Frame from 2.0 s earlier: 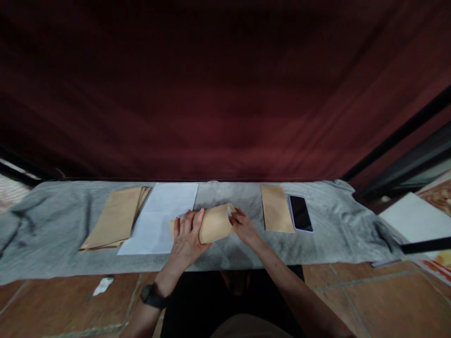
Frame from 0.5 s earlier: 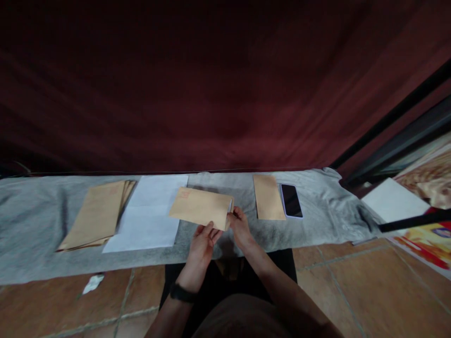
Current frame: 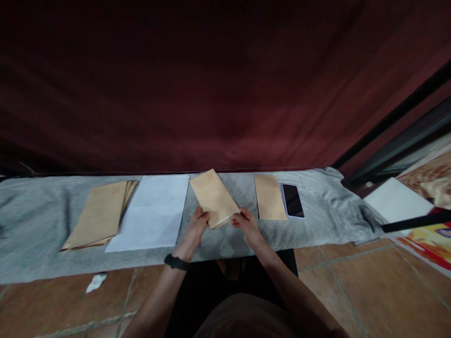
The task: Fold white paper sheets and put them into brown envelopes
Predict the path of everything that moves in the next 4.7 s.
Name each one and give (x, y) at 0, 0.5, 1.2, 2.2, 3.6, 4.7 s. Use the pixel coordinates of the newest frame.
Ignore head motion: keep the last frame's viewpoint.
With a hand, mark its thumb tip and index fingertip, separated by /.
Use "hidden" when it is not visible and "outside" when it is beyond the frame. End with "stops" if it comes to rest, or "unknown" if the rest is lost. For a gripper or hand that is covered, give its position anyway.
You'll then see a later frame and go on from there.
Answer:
left hand: (212, 215)/(212, 208) (205, 214)/(206, 204) (221, 208)/(221, 197) (218, 228)/(219, 214) (213, 228)/(219, 221) (215, 237)/(212, 222)
right hand: (233, 214)/(234, 214) (231, 222)/(228, 214) (230, 221)/(225, 216) (230, 221)/(227, 217) (229, 220)/(226, 219) (228, 235)/(227, 218)

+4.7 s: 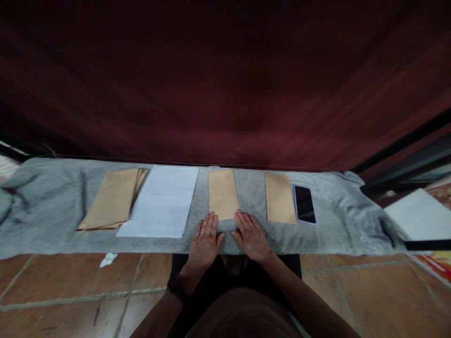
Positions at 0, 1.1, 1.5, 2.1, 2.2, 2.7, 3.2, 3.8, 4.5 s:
brown envelope: (223, 194) (229, 183) (225, 200) (225, 200) (224, 203) (225, 202) stops
left hand: (221, 233)/(219, 217) (228, 211)/(224, 203) (223, 221)/(221, 219) (231, 204)/(231, 193) (234, 199)/(233, 188) (233, 193)/(234, 183) (232, 236)/(234, 218) (231, 239)/(235, 223) (231, 239)/(236, 224)
right hand: (234, 232)/(234, 215) (241, 210)/(237, 215) (238, 227)/(232, 228) (231, 240)/(227, 224) (231, 240)/(227, 224) (231, 238)/(227, 223) (238, 228)/(229, 219) (222, 188)/(226, 177) (241, 235)/(239, 220)

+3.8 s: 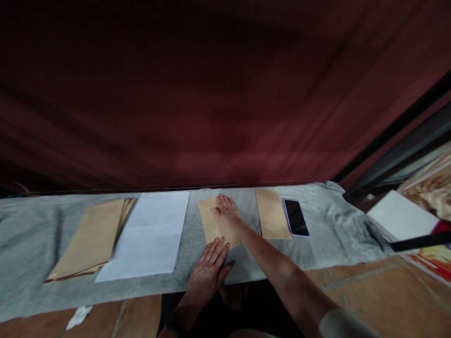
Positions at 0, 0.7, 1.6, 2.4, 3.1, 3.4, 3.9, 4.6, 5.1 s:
brown envelope: (218, 223) (219, 223) (245, 217) (272, 214) stops
left hand: (228, 266)/(230, 247) (228, 266)/(231, 248) (235, 246)/(229, 230) (260, 233)/(260, 219) (265, 236)/(268, 225) (266, 238)/(269, 227) (264, 240)/(268, 234) (265, 244)/(270, 243) (265, 239)/(268, 238)
right hand: (215, 210)/(218, 199) (238, 260)/(234, 243) (266, 232)/(267, 237) (288, 242)/(286, 237) (288, 243)/(283, 234) (287, 243)/(282, 234) (286, 242)/(280, 231) (284, 248)/(276, 233) (283, 247)/(277, 233)

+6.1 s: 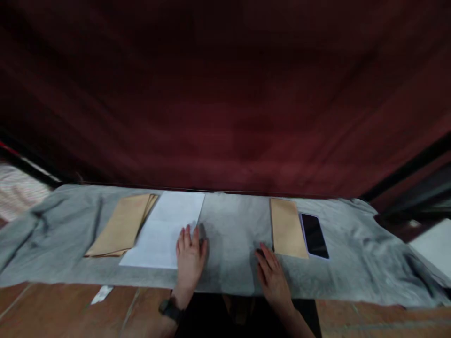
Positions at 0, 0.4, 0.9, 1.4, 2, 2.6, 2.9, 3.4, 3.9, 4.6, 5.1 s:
white paper sheet: (168, 228) (164, 229) (202, 227) (229, 236) (234, 241) (234, 239) (235, 239) (225, 226) (230, 233) stops
left hand: (203, 241)/(198, 229) (187, 246)/(181, 240) (197, 261)/(209, 245) (201, 268)/(219, 259) (218, 277)/(227, 256) (219, 226)/(219, 214) (221, 220)/(221, 212) (204, 232)/(200, 235) (210, 249)/(209, 250) (235, 225)/(234, 212) (224, 218)/(220, 206)
right hand: (262, 267)/(255, 251) (258, 268)/(251, 253) (264, 257)/(266, 237) (263, 260)/(251, 250) (253, 273)/(243, 256) (244, 253)/(243, 237) (244, 253)/(243, 238) (251, 244)/(249, 228) (242, 256)/(239, 241) (240, 230)/(238, 218) (237, 217)/(242, 207)

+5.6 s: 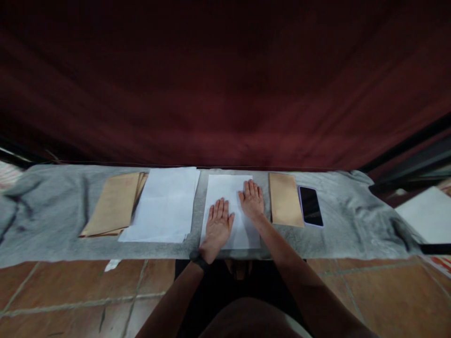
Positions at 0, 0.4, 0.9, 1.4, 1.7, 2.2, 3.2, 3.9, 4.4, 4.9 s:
white paper sheet: (231, 208) (230, 209) (230, 210) (229, 212) (231, 212) (231, 212) (230, 211) (230, 211) (232, 214) (232, 223)
left hand: (231, 214)/(227, 200) (224, 221)/(225, 206) (222, 235)/(218, 218) (230, 244)/(233, 227) (228, 245)/(233, 228) (225, 249)/(228, 230) (221, 213)/(217, 199) (211, 255)/(223, 230) (205, 254)/(221, 238) (206, 259)/(219, 249)
right hand: (241, 192)/(247, 182) (230, 219)/(230, 206) (244, 230)/(246, 214) (243, 231)/(247, 215) (234, 241)/(234, 224) (246, 245)/(244, 228) (235, 238)/(234, 223) (240, 248)/(235, 232) (248, 255)/(238, 241) (269, 249)/(249, 240)

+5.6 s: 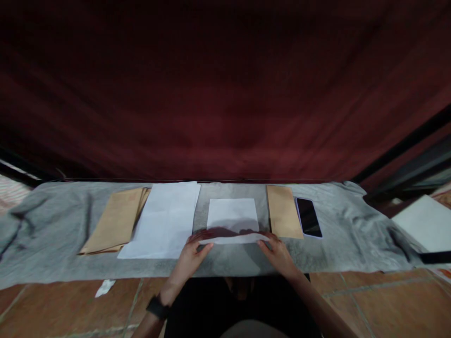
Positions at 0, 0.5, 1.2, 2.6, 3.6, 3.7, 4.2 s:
white paper sheet: (233, 228) (233, 233) (234, 219) stops
left hand: (210, 244)/(213, 240) (207, 251)/(217, 250) (213, 222)/(212, 229) (232, 219)/(232, 207) (224, 217)/(219, 205) (223, 217)/(217, 205) (226, 215)/(222, 204)
right hand: (260, 242)/(253, 236) (256, 252)/(250, 248) (257, 224)/(258, 216) (237, 223)/(238, 210) (240, 216)/(244, 203) stops

